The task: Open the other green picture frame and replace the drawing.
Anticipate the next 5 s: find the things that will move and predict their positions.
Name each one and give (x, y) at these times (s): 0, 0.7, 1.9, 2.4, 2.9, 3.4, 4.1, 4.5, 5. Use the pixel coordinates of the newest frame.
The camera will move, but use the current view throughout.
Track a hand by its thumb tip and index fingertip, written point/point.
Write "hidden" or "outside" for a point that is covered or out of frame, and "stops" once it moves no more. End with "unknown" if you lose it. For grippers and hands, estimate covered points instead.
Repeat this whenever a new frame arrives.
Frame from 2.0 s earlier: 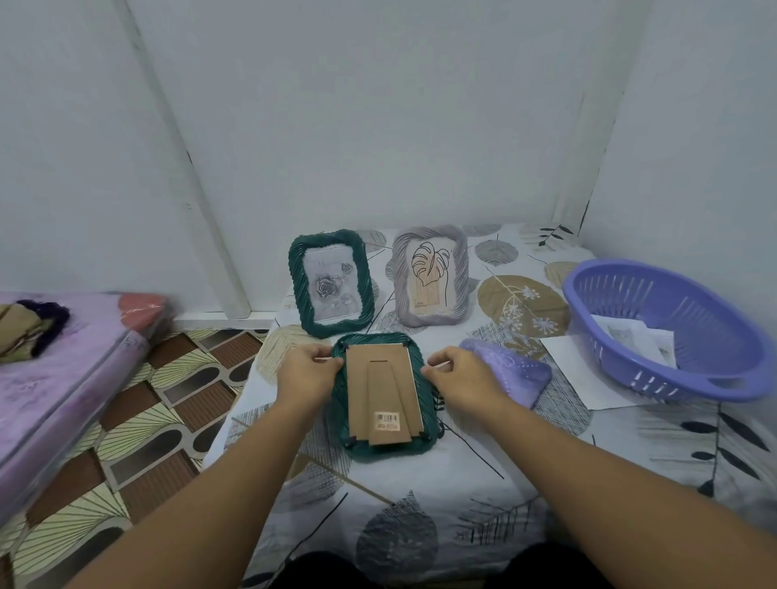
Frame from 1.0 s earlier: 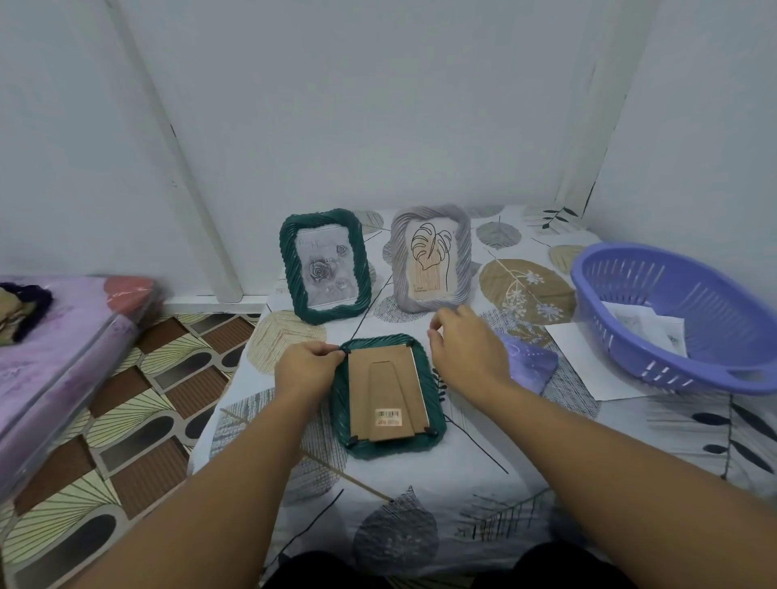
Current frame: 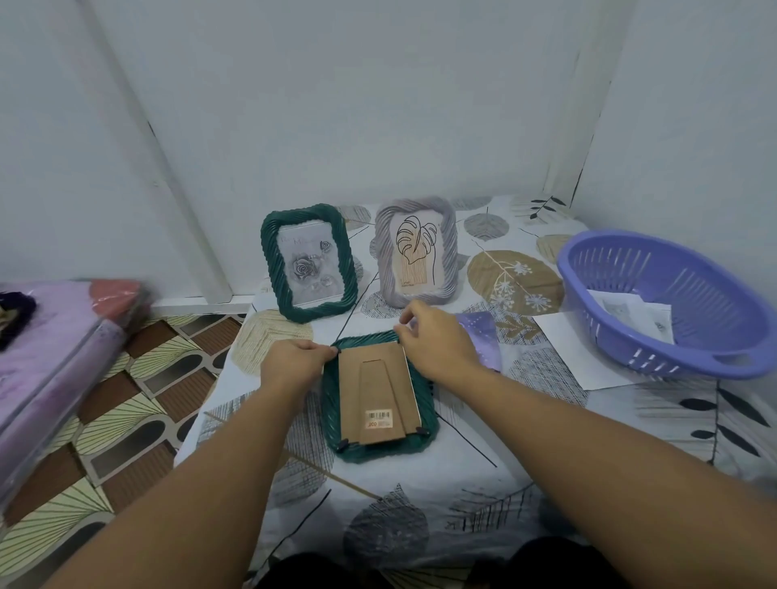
left hand: (335, 347)/(333, 354) (340, 344)/(333, 357) (327, 346)/(331, 355) (329, 349)/(324, 352) (334, 364)/(326, 374) (348, 436)/(346, 423) (342, 439)/(345, 427) (337, 436)/(350, 428) (334, 427)/(349, 418)
right hand: (400, 323)/(403, 322) (398, 337)/(416, 348) (410, 336)/(412, 350) (407, 342)/(409, 350) (411, 345)/(421, 346) (414, 419)/(415, 413) (420, 425)/(417, 418) stops

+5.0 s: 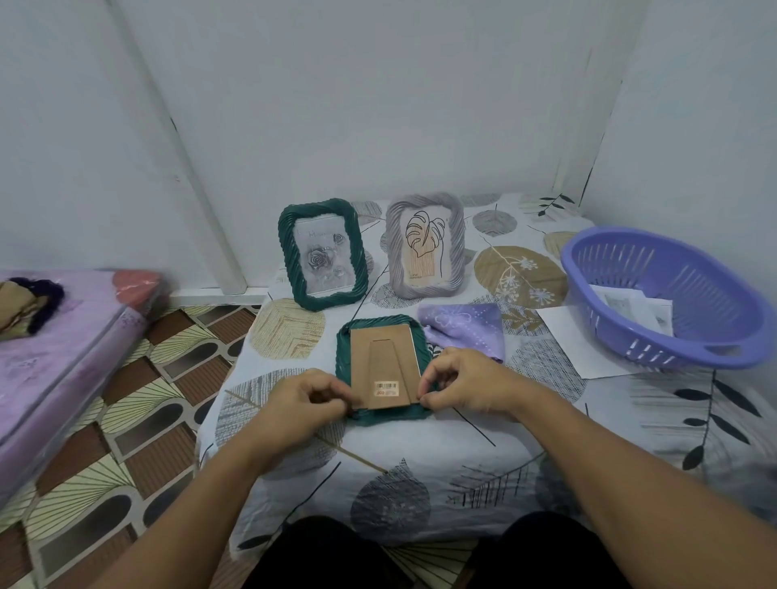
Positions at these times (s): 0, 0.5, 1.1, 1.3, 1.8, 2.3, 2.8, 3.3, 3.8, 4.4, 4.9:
brown cardboard frame backing: (385, 366) (385, 366) (385, 366) (385, 363) (377, 364) (374, 362) (379, 356) (377, 347) (381, 359) stops
left hand: (344, 405)/(358, 397) (344, 376)/(337, 370) (345, 380)/(337, 372) (344, 380)/(336, 373) (346, 379)/(336, 372) (347, 378)/(337, 373) (353, 338)/(353, 351) (347, 334)/(355, 341) (351, 346)/(352, 358) (365, 358)/(349, 358) (352, 354)/(350, 360)
right hand: (425, 406)/(422, 400) (425, 405)/(420, 400) (428, 402)/(417, 400) (415, 358)/(415, 360) (361, 368)/(393, 335) (361, 367)/(391, 344) (358, 353)/(389, 342) (374, 338)/(393, 309) (380, 353)/(400, 337) (379, 357)/(407, 333) (358, 363)/(396, 340)

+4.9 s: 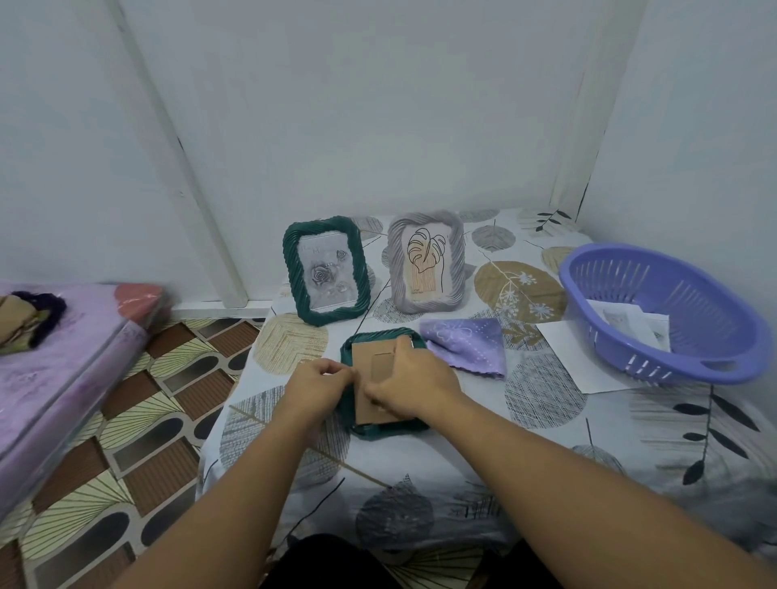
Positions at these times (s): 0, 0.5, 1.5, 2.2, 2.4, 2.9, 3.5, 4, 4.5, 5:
brown cardboard frame backing: (381, 378) (388, 368) (438, 343) (468, 364) (473, 363) (485, 361) stops
white paper sheet: hidden hidden (388, 380) (388, 380) (388, 380) (386, 380) (388, 380) (391, 360) (438, 340) (541, 339)
left hand: (355, 369)/(354, 376) (361, 355)/(354, 366) (349, 362)/(337, 362) (354, 377)/(344, 372) (353, 369)/(341, 371) (347, 365)/(344, 376) (382, 384)/(357, 373) (369, 351)/(361, 360) (418, 330)/(417, 337) (517, 329)/(516, 340)
right hand: (362, 378)/(399, 355) (370, 361)/(392, 357) (438, 339)/(451, 313) (467, 357)/(489, 334) (434, 350)/(437, 347) (398, 383)/(411, 355) (397, 383)/(415, 360) (404, 357)/(420, 351) (466, 322)/(464, 336) (626, 347)/(623, 337)

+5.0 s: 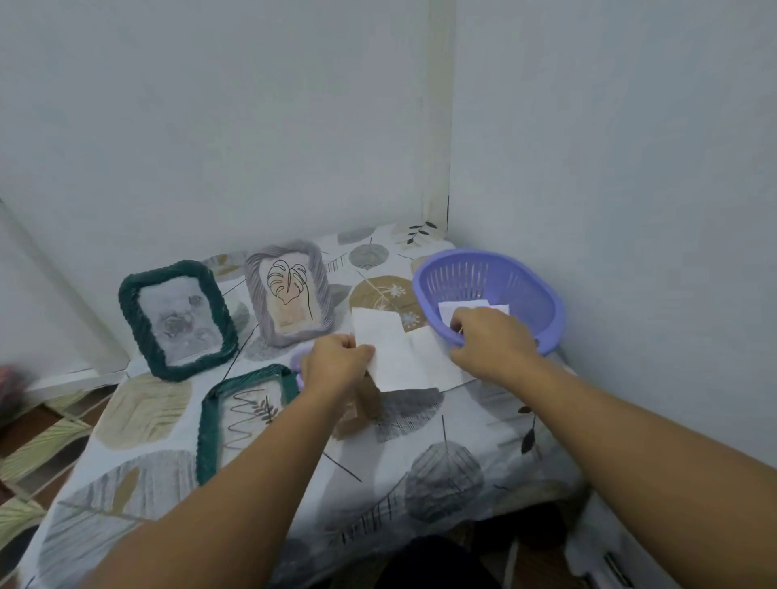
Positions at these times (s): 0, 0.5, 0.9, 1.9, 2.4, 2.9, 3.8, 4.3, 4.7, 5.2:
white paper sheet: (391, 351) (427, 346) (443, 361) stops
white paper with pencil drawing: (463, 310) (463, 310) (463, 310) (465, 321) (465, 321) (461, 296) (323, 323) (216, 388) (234, 423) (243, 426)
left hand: (370, 346)/(370, 357) (405, 354)/(409, 359) (429, 355)/(422, 356) (433, 313)/(422, 320) (434, 313)/(422, 321) (438, 304)/(423, 312) (312, 311)/(320, 316) (201, 378)/(207, 378) (222, 411)/(207, 409) (233, 413)/(213, 403)
right hand: (460, 344)/(459, 335) (477, 332)/(479, 338) (472, 347)/(479, 354) (485, 333)/(496, 320) (505, 333)/(500, 324) (486, 288)/(490, 296) (350, 298)/(357, 303) (256, 376)/(258, 373) (266, 409)/(277, 388) (277, 414)/(293, 388)

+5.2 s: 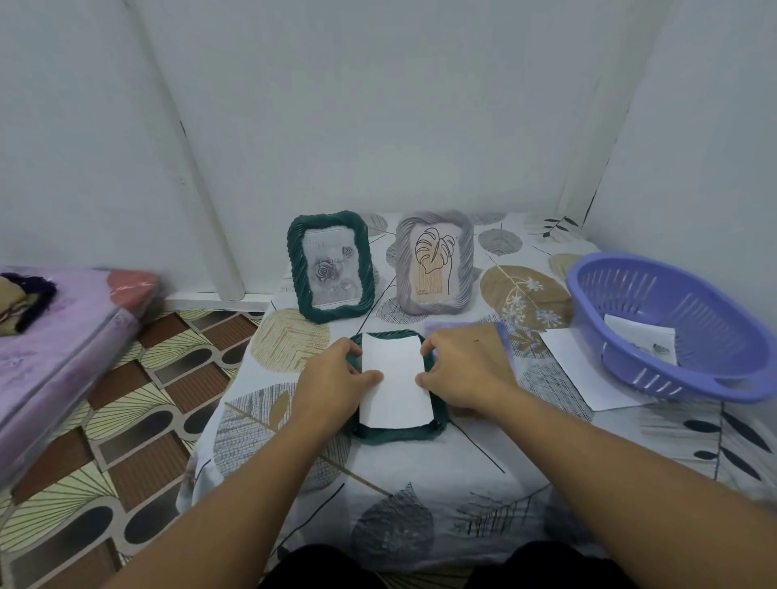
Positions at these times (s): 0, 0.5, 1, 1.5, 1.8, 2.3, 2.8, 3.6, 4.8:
brown cardboard frame backing: (478, 352) (478, 352) (478, 352) (478, 352) (478, 352) (484, 369) (430, 353) (391, 375) (397, 382)
left hand: (379, 367)/(360, 353) (372, 361)/(355, 358) (375, 369)/(357, 358) (373, 363)/(358, 357) (340, 349)/(328, 352) (351, 367)/(339, 374) (361, 337)/(361, 351) (359, 364)/(355, 369) (367, 375)/(355, 381)
right hand: (416, 379)/(429, 358) (414, 375)/(424, 359) (406, 379)/(413, 353) (407, 374)/(413, 351) (447, 339)/(453, 338) (458, 369)/(501, 337) (401, 346)/(436, 317) (415, 372)/(414, 364) (421, 372)/(418, 373)

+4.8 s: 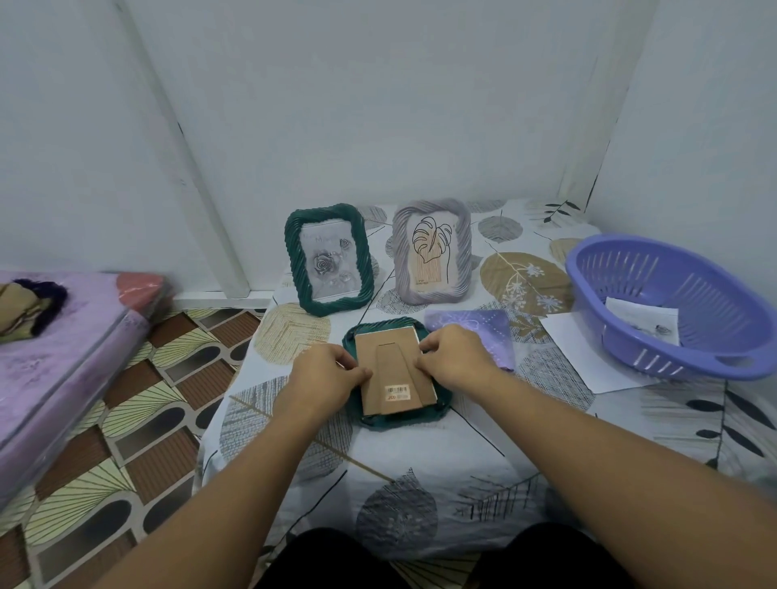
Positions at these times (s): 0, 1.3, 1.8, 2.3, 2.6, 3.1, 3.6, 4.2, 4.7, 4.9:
brown cardboard frame backing: (395, 370) (400, 367) (403, 365) stops
left hand: (368, 365)/(355, 371) (379, 368)/(357, 347) (379, 369)/(359, 347) (370, 358)/(361, 349) (378, 367)/(361, 351) (378, 349)/(351, 333) (375, 353)/(351, 329) (374, 353)/(351, 331) (376, 353)/(355, 330) (374, 353)/(360, 331)
right hand: (420, 360)/(418, 361) (412, 366)/(414, 343) (414, 365)/(420, 340) (415, 365)/(420, 329) (416, 365)/(420, 331) (413, 366)/(421, 326) stops

